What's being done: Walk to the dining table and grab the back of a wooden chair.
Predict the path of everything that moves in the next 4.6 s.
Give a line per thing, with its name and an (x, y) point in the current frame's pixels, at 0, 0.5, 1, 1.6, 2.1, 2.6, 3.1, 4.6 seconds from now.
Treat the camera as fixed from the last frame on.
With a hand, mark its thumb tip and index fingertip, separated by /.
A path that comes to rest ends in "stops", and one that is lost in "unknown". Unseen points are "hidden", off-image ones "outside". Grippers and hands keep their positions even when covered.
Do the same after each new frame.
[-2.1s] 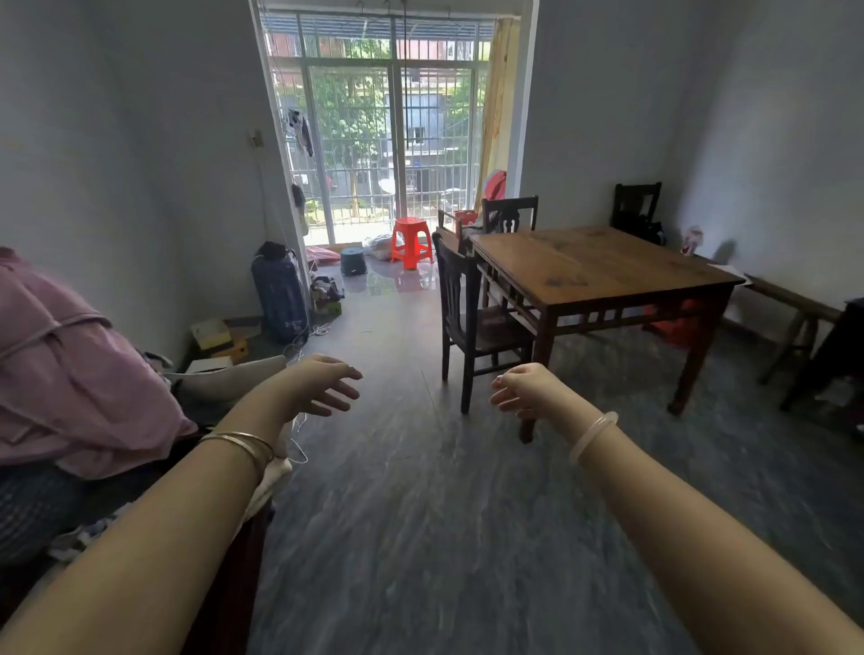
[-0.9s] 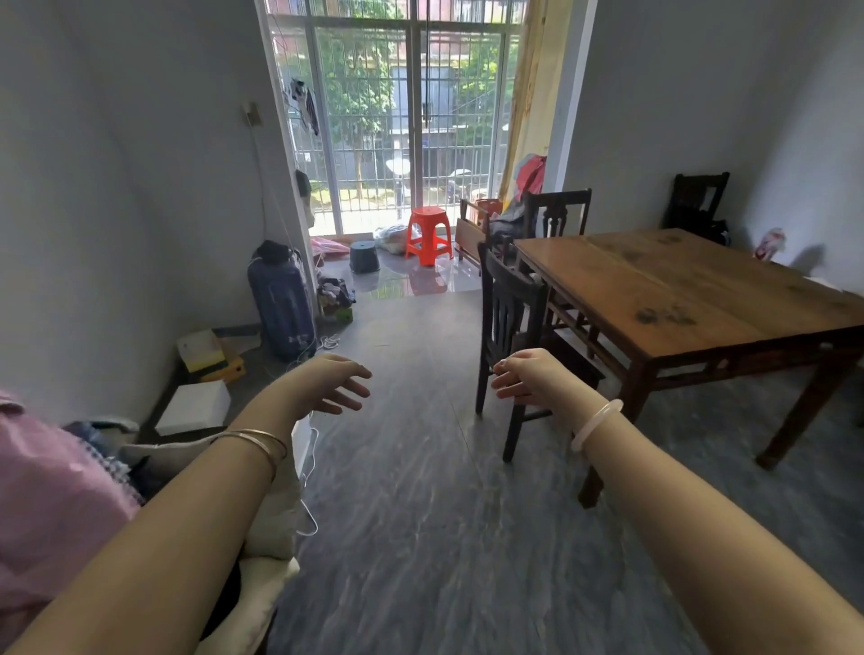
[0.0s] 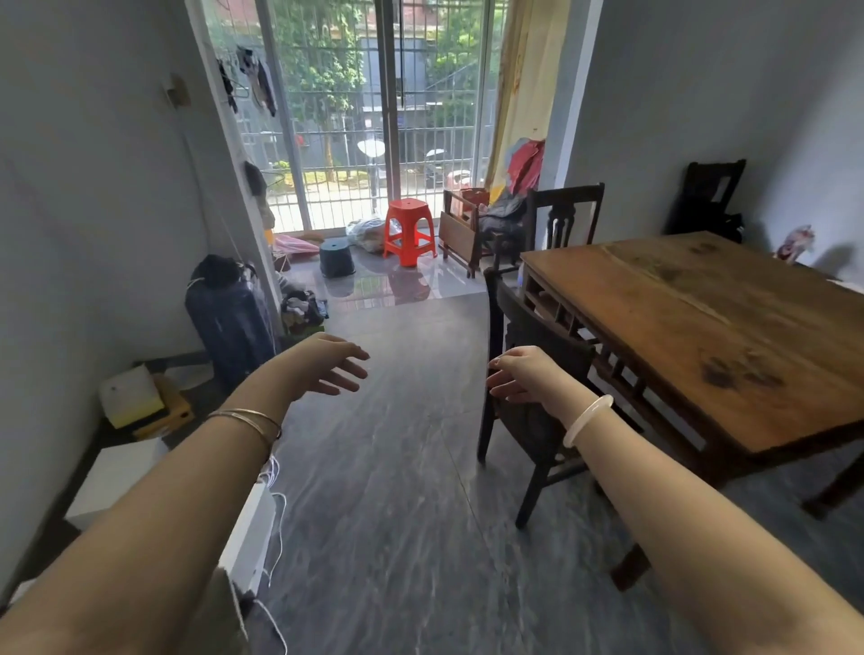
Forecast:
left hand: (355, 344)/(366, 356) (354, 271)/(362, 281) (390, 221)/(394, 231) (420, 194)/(423, 202) (445, 175)/(447, 183) (481, 169)/(482, 176) (501, 165)/(502, 170) (600, 166)/(600, 171)
right hand: (492, 356)/(486, 364) (451, 281)/(448, 290) (461, 234)/(457, 242) (470, 214)/(467, 218) (483, 196)/(478, 196) (517, 189)/(513, 189) (539, 187)/(537, 189) (580, 189)/(580, 195)

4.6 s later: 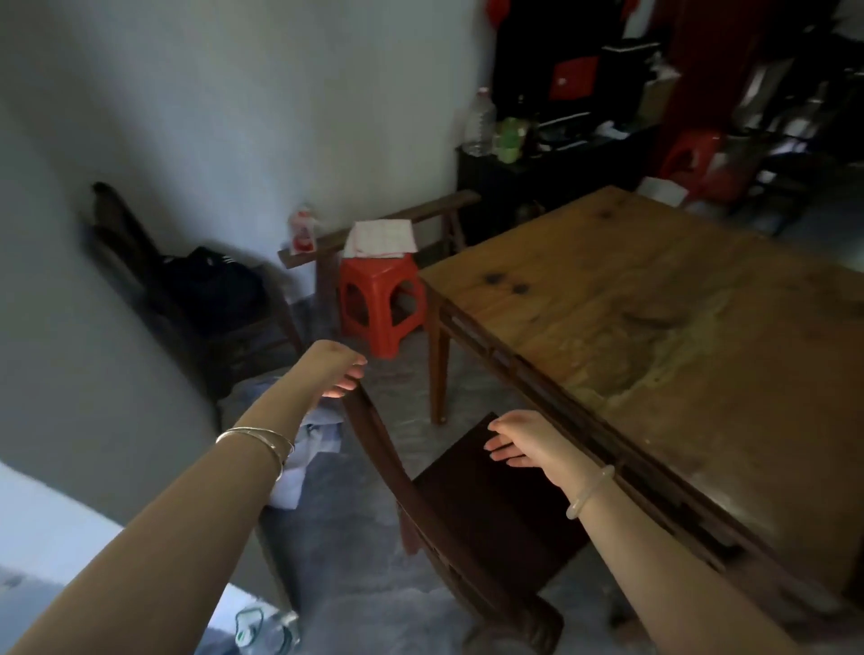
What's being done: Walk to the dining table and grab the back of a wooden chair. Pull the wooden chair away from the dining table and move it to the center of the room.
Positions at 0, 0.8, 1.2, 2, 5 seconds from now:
dark wooden chair: (462, 527) (449, 520) (446, 522) (439, 526) outside
left hand: (362, 358)/(369, 365) (360, 383)/(364, 381) (364, 396)/(367, 371) (353, 392)/(353, 396) outside
right hand: (495, 425)/(491, 431) (522, 569)/(515, 584) (517, 579)/(527, 594) (539, 597)/(538, 613) unknown

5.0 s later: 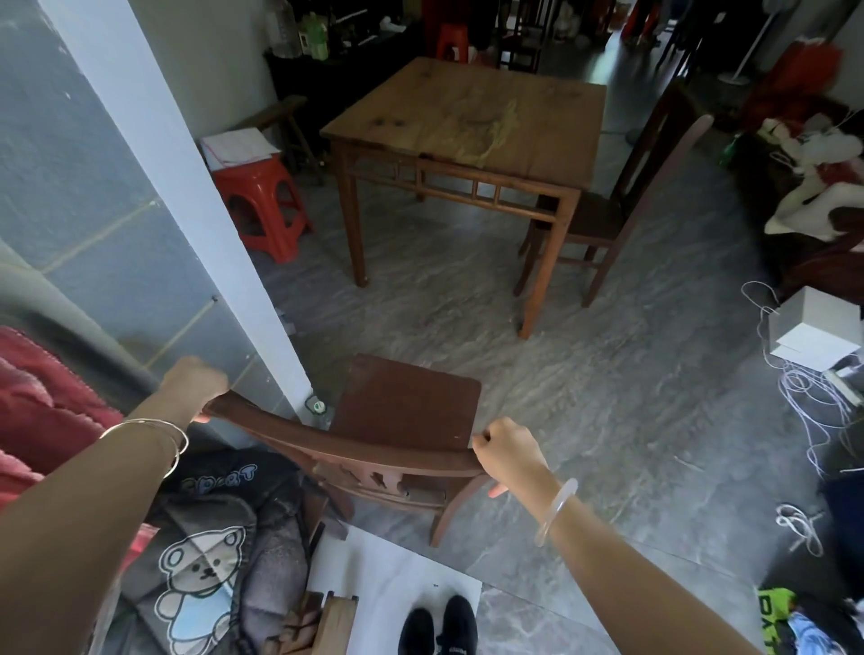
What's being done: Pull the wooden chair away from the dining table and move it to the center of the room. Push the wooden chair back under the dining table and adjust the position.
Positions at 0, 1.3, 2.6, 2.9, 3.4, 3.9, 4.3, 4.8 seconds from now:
left hand: (213, 392)/(209, 390) (340, 299)/(345, 303) (749, 179)/(735, 190) (783, 139)/(772, 151) (787, 110)/(777, 120) (764, 96)/(761, 104) (724, 82)/(717, 89) (704, 69)/(695, 78)
right hand: (483, 435)/(486, 454) (501, 346)/(494, 353) (863, 207)/(851, 213) outside outside (832, 103)/(838, 101) (795, 80)/(796, 81) (753, 65)/(755, 67)

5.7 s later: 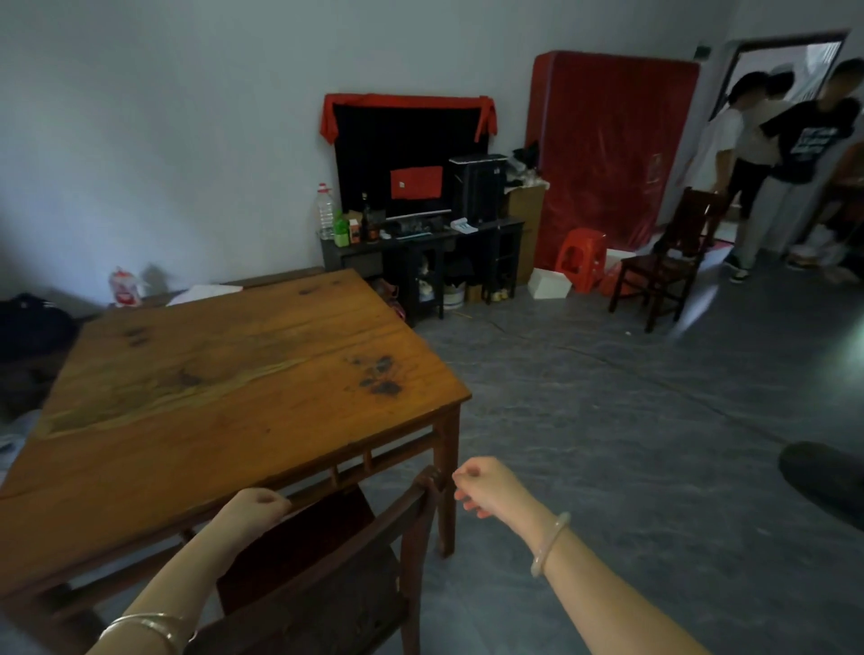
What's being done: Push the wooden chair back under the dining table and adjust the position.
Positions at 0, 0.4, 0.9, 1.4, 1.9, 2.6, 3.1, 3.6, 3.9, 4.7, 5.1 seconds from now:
dark wooden chair with chipped seat corner: (324, 587) (324, 587) (330, 571) (323, 600) (324, 609) (295, 651) outside outside outside outside outside
left hand: (283, 501)/(291, 510) (255, 495)/(258, 509) (279, 576)/(281, 564) (275, 633)/(281, 594) (263, 625)/(282, 614) outside outside outside outside outside outside
right hand: (456, 473)/(450, 479) (399, 468)/(408, 454) (423, 505)/(413, 488) (416, 509)/(413, 502) (416, 511)/(412, 506) (371, 602)/(363, 584) outside outside outside outside outside

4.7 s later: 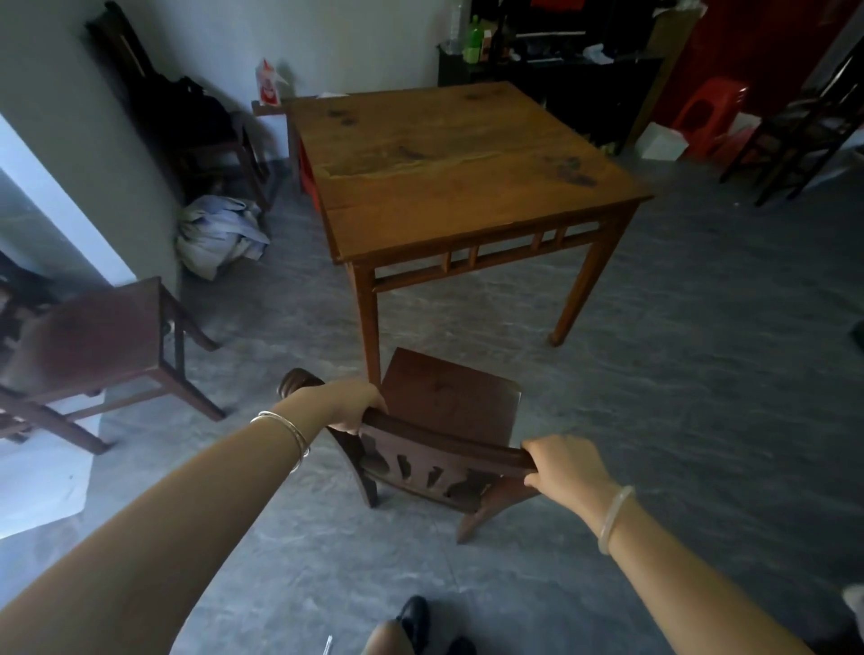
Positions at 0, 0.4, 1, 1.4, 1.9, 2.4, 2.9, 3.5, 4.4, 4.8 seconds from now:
dark wooden chair with chipped seat corner: (435, 443) (356, 455) (198, 491) (74, 526) outside outside outside outside outside outside
left hand: (349, 423)/(376, 428) (287, 421)/(317, 427) (145, 448)/(180, 454) (8, 482)/(57, 487) outside outside outside outside outside outside
right hand: (522, 469)/(523, 449) (446, 491)/(456, 470) (296, 548)/(315, 523) (188, 564)/(208, 536) (3, 550)/(28, 521) outside outside outside outside outside

